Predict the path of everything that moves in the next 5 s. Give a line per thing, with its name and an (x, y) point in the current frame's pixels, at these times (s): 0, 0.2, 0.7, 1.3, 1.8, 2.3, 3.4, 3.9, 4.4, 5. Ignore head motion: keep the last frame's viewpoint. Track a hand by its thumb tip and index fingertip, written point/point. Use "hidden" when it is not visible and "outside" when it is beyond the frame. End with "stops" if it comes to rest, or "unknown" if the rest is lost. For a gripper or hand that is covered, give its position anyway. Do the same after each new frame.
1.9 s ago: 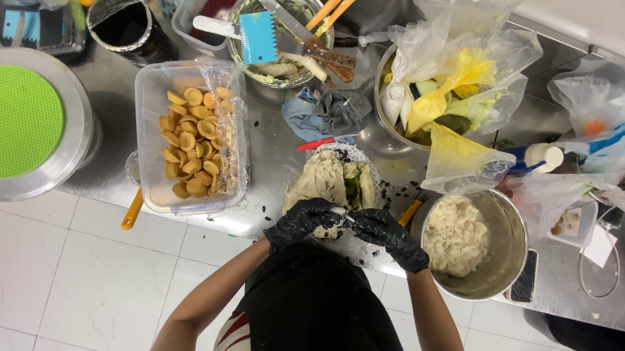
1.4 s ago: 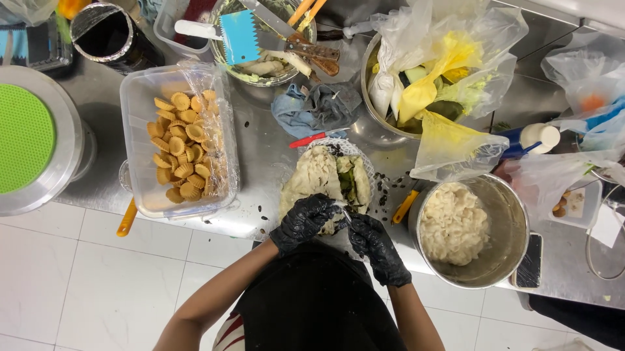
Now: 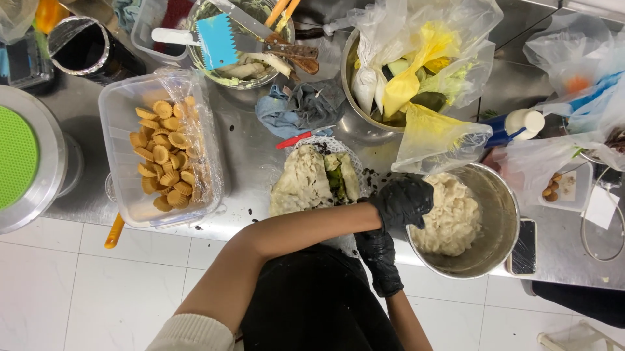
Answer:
small metal knife with wooden handle: hidden (353, 216) (329, 213) (312, 208) (324, 202) (328, 208) (345, 224) (356, 218) (355, 205) (350, 210)
left hand: (426, 227)/(416, 206) (404, 200)/(403, 196) (289, 206)/(293, 193) (285, 194)/(292, 192) (302, 188)/(315, 183) (312, 193)/(320, 190) (317, 222)/(324, 210) (307, 213)/(313, 204) (324, 196)/(339, 177) (443, 215)/(451, 213)
right hand: (359, 233)/(363, 221) (356, 232)/(357, 221) (335, 228)/(335, 217) (322, 221)/(319, 215) (335, 217)/(333, 208) (341, 226)/(338, 212) (356, 227)/(356, 241) (365, 226)/(357, 233) (355, 221)/(354, 210) (353, 247)/(358, 228)

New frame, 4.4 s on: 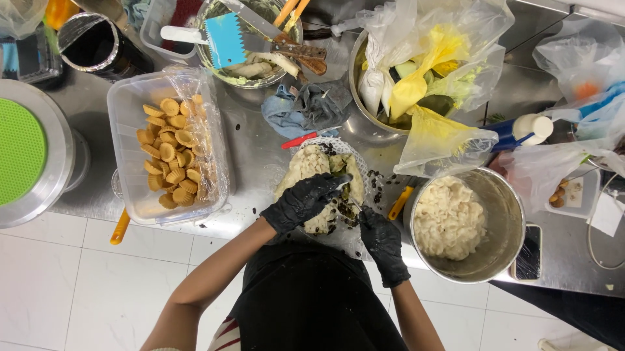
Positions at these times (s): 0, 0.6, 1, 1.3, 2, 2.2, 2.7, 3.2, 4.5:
small metal knife with wooden handle: (360, 208) (355, 212) (351, 215) (339, 216) (336, 217) (336, 217) (332, 212) (338, 214) (344, 238)
left hand: (330, 199)/(346, 179) (450, 221)/(458, 219) (371, 199)/(376, 190) (295, 204)/(297, 192) (283, 199)/(287, 195) (281, 197)/(286, 192) (304, 191)/(312, 188) (319, 202)/(323, 189) (333, 229)/(353, 217)
right hand: (360, 224)/(359, 212) (357, 249)/(362, 230) (358, 232)/(355, 229) (348, 229)/(345, 229) (346, 230)/(342, 226) (346, 230)/(343, 227) (341, 229)/(337, 218) (347, 233)/(345, 222) (355, 239)/(342, 242)

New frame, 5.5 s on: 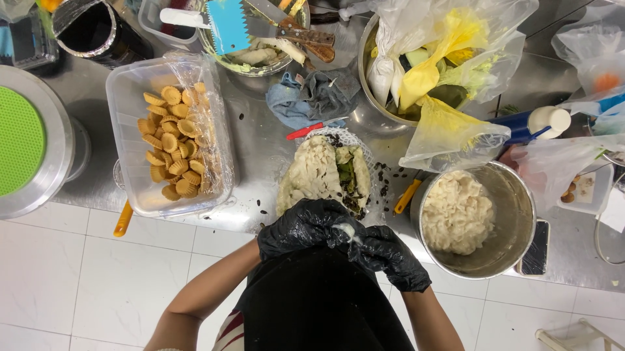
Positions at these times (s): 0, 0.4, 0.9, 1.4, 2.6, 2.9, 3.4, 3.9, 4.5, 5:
small metal knife with wooden handle: hidden hidden (383, 226) (358, 208) hidden hidden hidden (340, 183) (342, 193) (311, 199)
left hand: (343, 237)/(352, 223) (336, 236)/(348, 217) (336, 221)/(345, 204) (344, 225)/(349, 211) (451, 230)/(460, 223) (435, 203)/(438, 200) (385, 196)/(395, 183) (300, 195)/(303, 181) (297, 198)/(297, 189) (296, 196)/(296, 187)
right hand: (365, 243)/(355, 246) (356, 247)/(351, 235) (379, 242)/(380, 226) (355, 227)/(362, 212) (372, 215)/(374, 208) (368, 219)/(370, 211) (365, 212)/(367, 194) (351, 203)/(348, 187) (353, 211)/(350, 195) (326, 213)/(318, 201)

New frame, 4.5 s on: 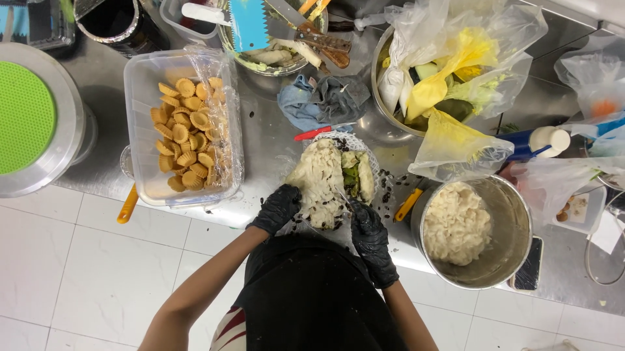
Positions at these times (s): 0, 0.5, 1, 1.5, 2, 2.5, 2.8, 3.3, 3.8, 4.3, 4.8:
small metal knife with wooden handle: (346, 201) (313, 204) (310, 197) (311, 197) (310, 195) (317, 198) (321, 200) (322, 193) (324, 191) (325, 187) (327, 182)
left hand: (299, 203)/(299, 193) (298, 200)/(299, 191) (298, 200)/(302, 188) (301, 198)/(304, 187) (302, 199)/(305, 189) (303, 199)/(306, 189) (308, 200)/(308, 188) (313, 197)/(310, 189) stops
right hand: (356, 219)/(354, 204) (327, 220)/(320, 206) (326, 214)/(315, 196) (331, 212)/(321, 196) (330, 216)/(318, 195) (345, 199)/(341, 181) (341, 215)/(332, 198) (339, 217)/(333, 199) (338, 218)/(333, 196) (351, 202)/(343, 179) (346, 200)/(333, 181)

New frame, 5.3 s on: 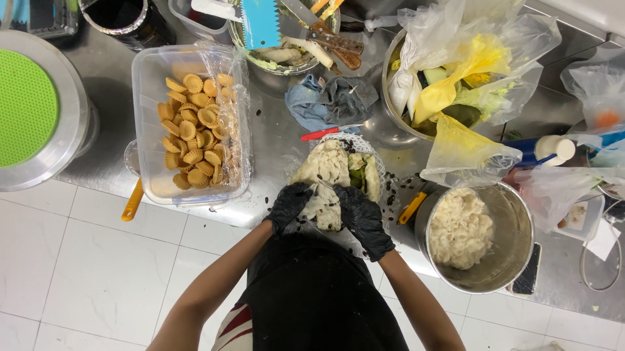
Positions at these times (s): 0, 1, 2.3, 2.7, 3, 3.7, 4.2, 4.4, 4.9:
small metal knife with wooden handle: (328, 185) (323, 195) (328, 194) (323, 202) (322, 207) (329, 189) (330, 192) (327, 198) (323, 211)
right hand: (346, 206)/(336, 189) (339, 220)/(332, 196) (345, 214)/(337, 197) (336, 224)/(333, 204) (340, 223)/(335, 208) (345, 215)/(339, 192) (345, 218)/(339, 195) (346, 216)/(337, 198) (338, 233)/(331, 211)

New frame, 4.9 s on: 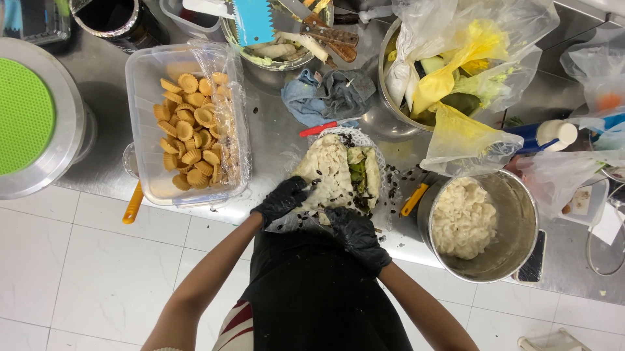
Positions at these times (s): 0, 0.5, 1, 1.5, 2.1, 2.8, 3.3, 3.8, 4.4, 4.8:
small metal knife with wooden handle: (320, 209) (325, 193) (318, 200) (319, 197) (321, 192) hidden hidden hidden hidden hidden
right hand: (336, 230)/(328, 208) (337, 221)/(333, 197) (333, 217)/(332, 200) (341, 196)/(338, 178) (340, 211)/(329, 192) (328, 223)/(319, 207) (329, 221)/(323, 204) (335, 219)/(331, 199) (327, 217)/(322, 200) (333, 208)/(326, 185)

